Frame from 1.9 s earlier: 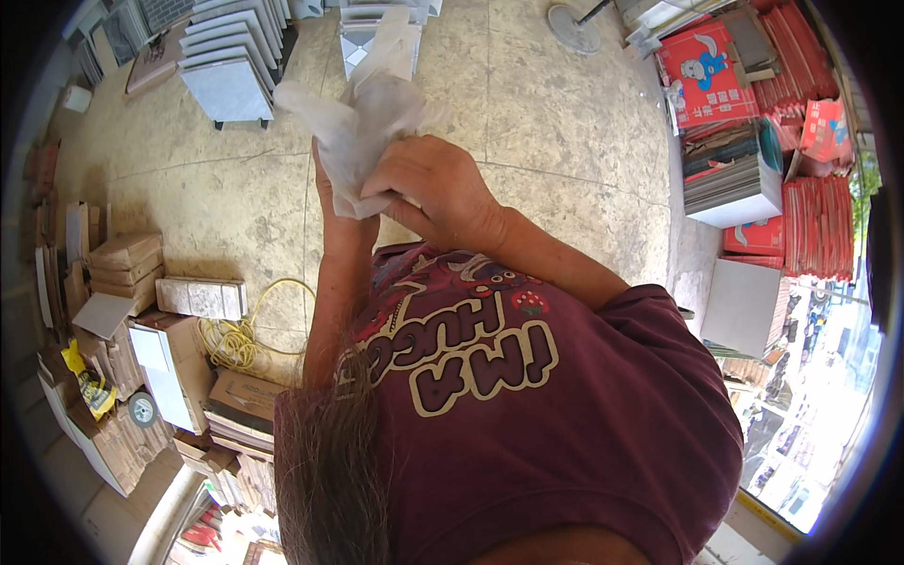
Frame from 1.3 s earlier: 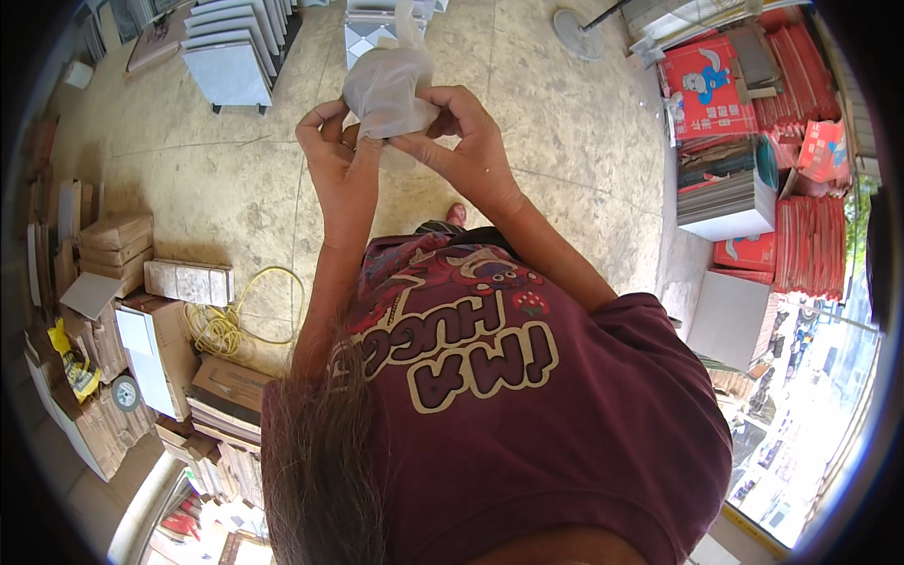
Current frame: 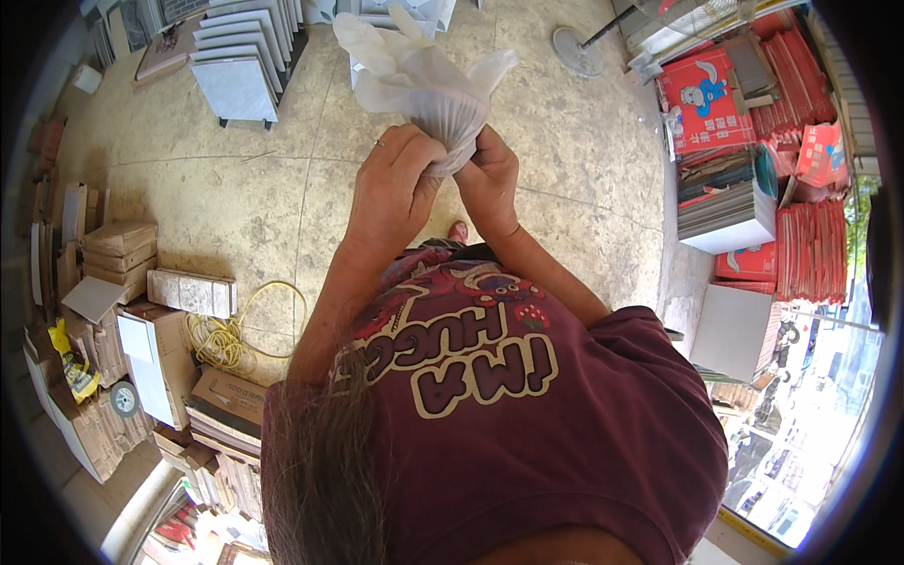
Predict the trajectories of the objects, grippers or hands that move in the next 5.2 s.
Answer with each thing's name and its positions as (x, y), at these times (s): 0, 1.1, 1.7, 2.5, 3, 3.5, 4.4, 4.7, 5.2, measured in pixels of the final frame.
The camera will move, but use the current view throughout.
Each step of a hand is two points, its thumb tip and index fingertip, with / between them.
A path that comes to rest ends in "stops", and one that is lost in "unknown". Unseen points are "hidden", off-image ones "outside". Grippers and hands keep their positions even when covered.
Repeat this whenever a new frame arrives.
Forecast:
translucent white disposable glove: (435, 93) (401, 108) (415, 94) (432, 105) (423, 106) (431, 107) (441, 116) (424, 121) (412, 111)
left hand: (440, 166)/(437, 157) (409, 149)/(415, 131) (428, 147)/(424, 141) (460, 182)/(456, 175) (454, 179)/(446, 174) (463, 188)/(458, 185) (435, 150)/(380, 87) (430, 149)/(384, 95) (378, 133)/(346, 106)
right hand: (440, 146)/(444, 129) (405, 156)/(427, 81) (423, 139)/(457, 73) (435, 133)/(464, 92) (432, 139)/(455, 84) (434, 131)/(461, 96) (460, 122)/(445, 104) (448, 125)/(426, 109) (449, 115)/(425, 105)

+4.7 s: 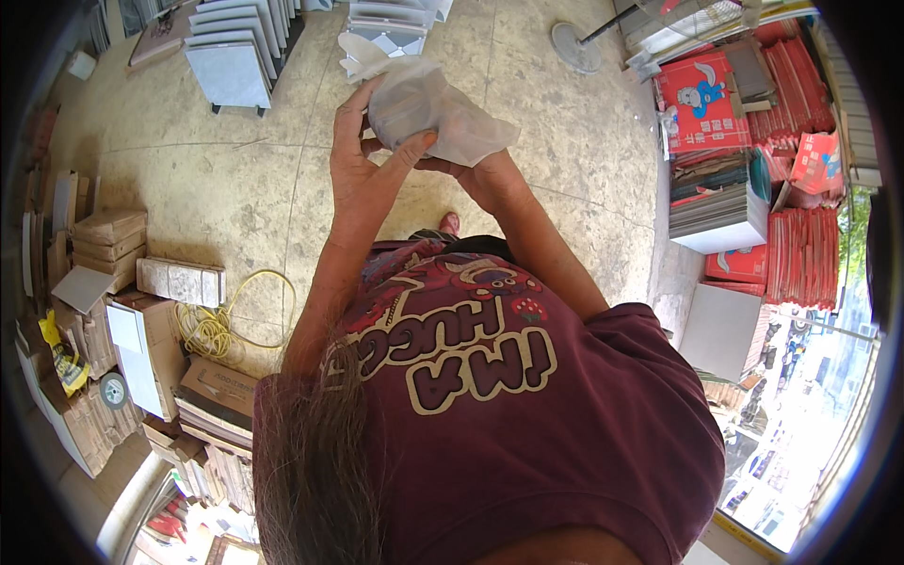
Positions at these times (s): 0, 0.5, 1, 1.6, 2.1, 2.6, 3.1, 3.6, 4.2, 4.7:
translucent white disposable glove: (427, 110) (414, 99) (375, 133) (366, 135) (399, 127) (390, 128) (386, 115) (374, 117) (371, 121) (366, 118)
left hand: (431, 139)/(386, 82) (379, 120)/(345, 92) (324, 121)/(350, 101) (324, 132)/(337, 112) (349, 122)/(377, 103) (382, 124)/(361, 104) (411, 131)/(360, 99) (383, 129)/(347, 99) (361, 129)/(350, 103) (400, 136)/(359, 107)
right hand: (452, 115)/(427, 97) (452, 105)/(427, 94) (417, 115)/(386, 125) (405, 153)/(414, 127) (437, 109)/(439, 111) (426, 122)/(427, 113) (428, 134)/(426, 120) (412, 141)/(409, 132) (402, 144)/(393, 137) (416, 139)/(415, 127)

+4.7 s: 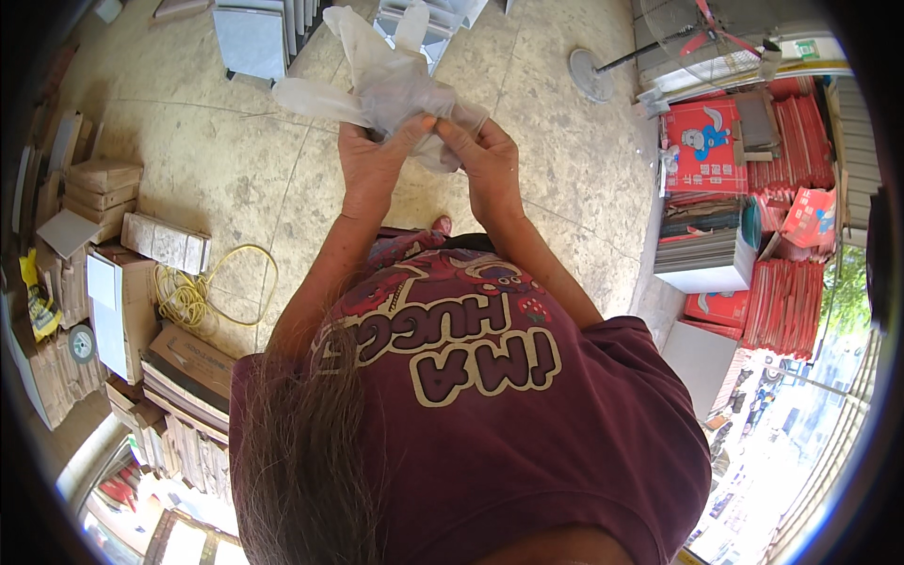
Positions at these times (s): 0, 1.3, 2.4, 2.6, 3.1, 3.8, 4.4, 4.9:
translucent white disposable glove: (398, 96) (414, 114) (410, 110) (408, 107) (426, 96) (431, 95) (421, 130) (419, 129)
left hand: (430, 119)/(393, 85) (407, 111)/(404, 93) (418, 117)/(404, 91) (413, 119)/(397, 94) (429, 141)/(369, 68) (352, 95)/(348, 89) (424, 154)/(420, 88) (399, 117)/(395, 101)
right hand: (443, 125)/(442, 115) (445, 139)/(447, 130) (442, 136)/(457, 118) (438, 138)/(449, 128) (459, 102)/(456, 111) (472, 99)/(466, 106) (460, 115)/(454, 106) (486, 98)/(484, 74)

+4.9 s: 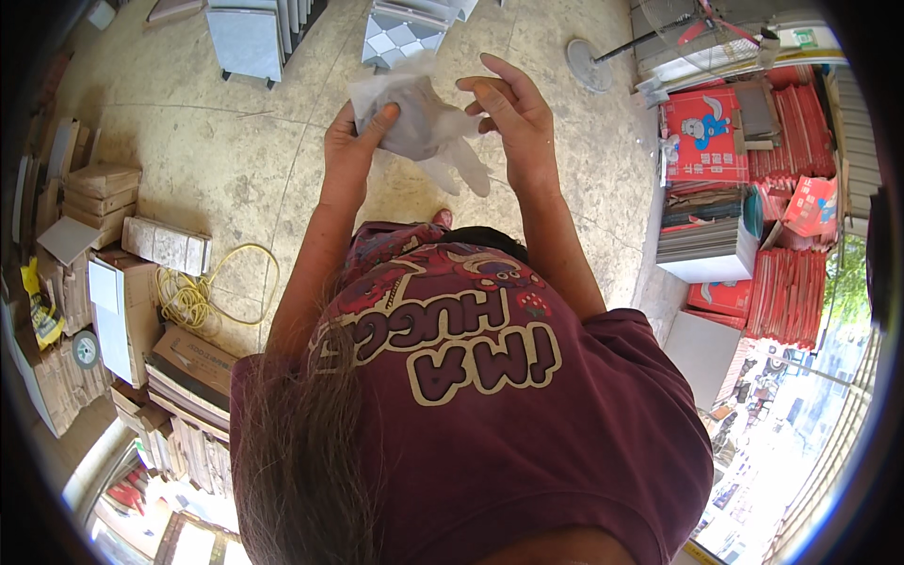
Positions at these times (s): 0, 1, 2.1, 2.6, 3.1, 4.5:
translucent white disposable glove: (415, 121) (329, 108) (248, 90) (217, 144) (155, 142) (118, 113)
left hand: (394, 109)/(390, 94) (297, 100)/(306, 93) (224, 109)/(230, 104) (195, 166)/(200, 162) (140, 158)/(143, 155) (104, 127)/(107, 128)
right hand: (482, 87)/(479, 64) (356, 138)/(367, 79) (342, 26)/(327, 9) (330, 5)/(323, 1) (320, 31)/(322, 30) (268, 37)/(278, 37)

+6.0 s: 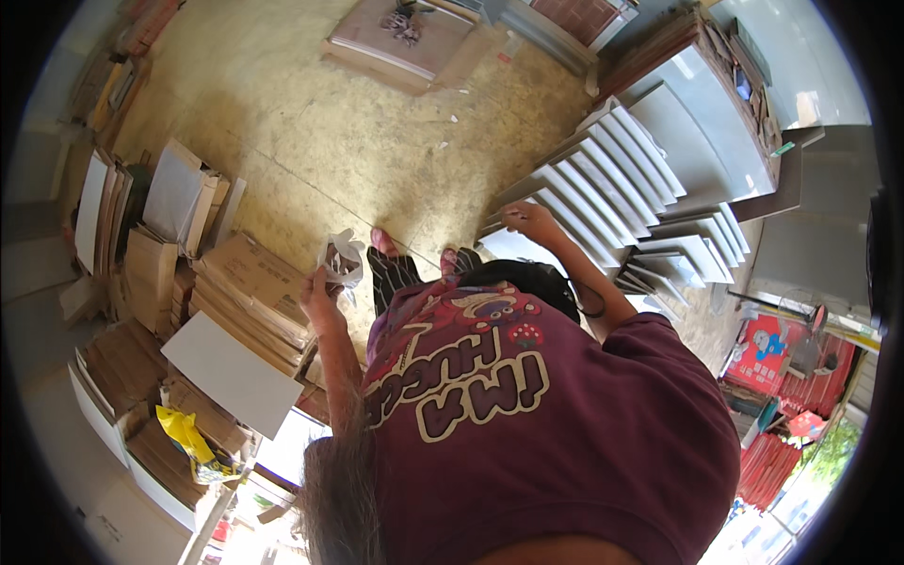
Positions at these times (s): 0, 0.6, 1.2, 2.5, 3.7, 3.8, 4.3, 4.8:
translucent white disposable glove: (340, 260) (322, 166) (351, 106) outside stops
left hand: (319, 269)/(322, 267) (293, 130)/(296, 132) (344, 49)/(344, 53) (339, 66)/(339, 73) (380, 66)/(380, 67) (380, 67)/(380, 68) (410, 92)/(411, 92) (419, 103)/(420, 103)
right hand: (505, 219)/(504, 211) (491, 188)/(494, 185) (499, 152)/(501, 151) (462, 156)/(468, 164) (396, 241)/(399, 247) (394, 246)/(397, 251) (369, 297)/(371, 298) (380, 297)/(380, 299)

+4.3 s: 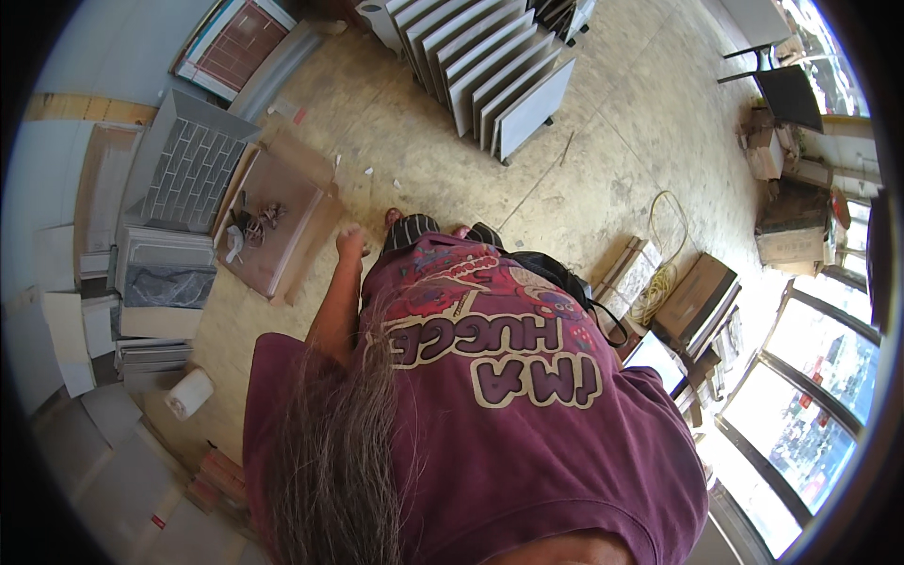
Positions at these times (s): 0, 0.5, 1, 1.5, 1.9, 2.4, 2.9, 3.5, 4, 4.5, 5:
left hand: (362, 227)/(359, 225) (372, 217)/(370, 215) (438, 127)/(436, 126) (470, 145)/(468, 147) (543, 132)/(540, 134) (537, 125)/(532, 128) (607, 63)/(597, 65) (637, 65)/(629, 68) (632, 55)/(627, 58) (643, 2)/(639, 5) (653, 10)/(645, 11)
right hand: (558, 286)/(557, 283) (564, 279)/(564, 278) (574, 280)/(573, 279) (604, 277)/(601, 280) (658, 253)/(654, 252) (664, 237)/(659, 239) (692, 207)/(688, 210) (733, 174)/(727, 177) (733, 136)/(729, 140) (724, 104)/(722, 106) (733, 57)/(730, 59)

